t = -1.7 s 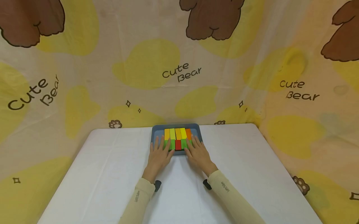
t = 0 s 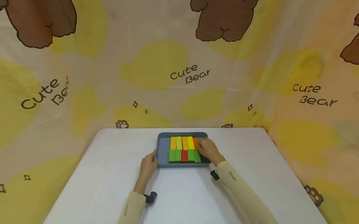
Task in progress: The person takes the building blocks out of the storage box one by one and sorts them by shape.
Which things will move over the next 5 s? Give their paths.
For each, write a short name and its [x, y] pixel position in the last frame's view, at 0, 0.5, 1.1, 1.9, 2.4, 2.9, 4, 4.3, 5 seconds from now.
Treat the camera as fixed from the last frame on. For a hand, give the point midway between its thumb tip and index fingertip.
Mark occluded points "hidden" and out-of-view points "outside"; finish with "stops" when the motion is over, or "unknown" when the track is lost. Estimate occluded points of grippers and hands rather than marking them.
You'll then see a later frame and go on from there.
long orange block: [196, 143] [196, 144] [196, 144] [196, 144] [201, 142] [213, 136] [216, 142] [216, 142] hidden
right hand: [196, 145] [195, 147] [194, 147] [194, 148] [199, 145] [211, 138] [214, 143] [214, 143] [204, 135]

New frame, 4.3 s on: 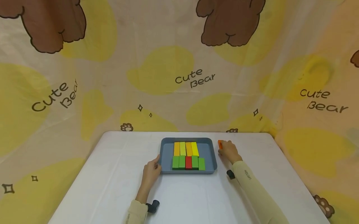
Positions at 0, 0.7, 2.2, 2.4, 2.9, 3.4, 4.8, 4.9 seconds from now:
long bright yellow block: [195, 149] [195, 149] [193, 147] [193, 147] [194, 147] [206, 144] [228, 146] [228, 146]
right hand: [218, 148] [209, 139] [192, 151] [191, 151] [192, 151] [203, 143] [226, 147] [226, 146]

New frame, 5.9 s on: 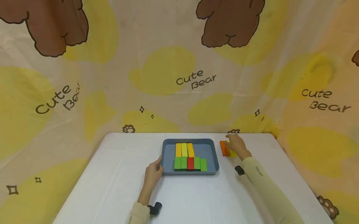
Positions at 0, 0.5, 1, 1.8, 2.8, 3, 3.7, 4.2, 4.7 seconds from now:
long golden yellow block: [190, 150] [190, 150] [190, 150] [188, 148] [191, 148] [194, 146] [221, 138] [241, 143] [239, 148]
right hand: [223, 141] [203, 138] [189, 145] [187, 152] [189, 151] [192, 148] [218, 136] [238, 141] [236, 147]

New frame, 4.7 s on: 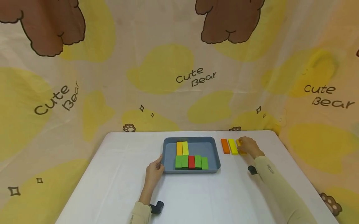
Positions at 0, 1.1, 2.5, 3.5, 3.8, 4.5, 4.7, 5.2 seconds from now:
long lime-yellow block: [185, 148] [185, 148] [185, 148] [183, 147] [183, 147] [187, 147] [190, 145] [215, 139]
right hand: [237, 145] [235, 142] [186, 144] [180, 151] [180, 151] [184, 148] [188, 146] [213, 136]

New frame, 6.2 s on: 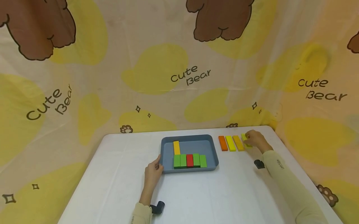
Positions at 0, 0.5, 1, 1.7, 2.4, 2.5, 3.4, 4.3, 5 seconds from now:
long golden yellow block: [177, 147] [177, 147] [177, 147] [177, 147] [177, 147] [177, 147] [174, 147] [174, 147] [184, 140]
right hand: [244, 139] [243, 143] [243, 142] [226, 134] [183, 139] [180, 140] [172, 148] [172, 149] [181, 140]

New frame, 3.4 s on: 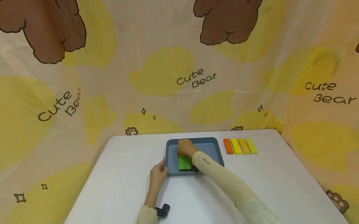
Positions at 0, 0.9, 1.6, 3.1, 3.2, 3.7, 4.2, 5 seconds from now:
long golden yellow block: [179, 149] [179, 149] [190, 143] [256, 141] [256, 142] [256, 143] [256, 143] [260, 145]
right hand: [177, 151] [178, 151] [187, 142] [255, 141] [254, 142] [254, 142] [251, 139] [217, 145]

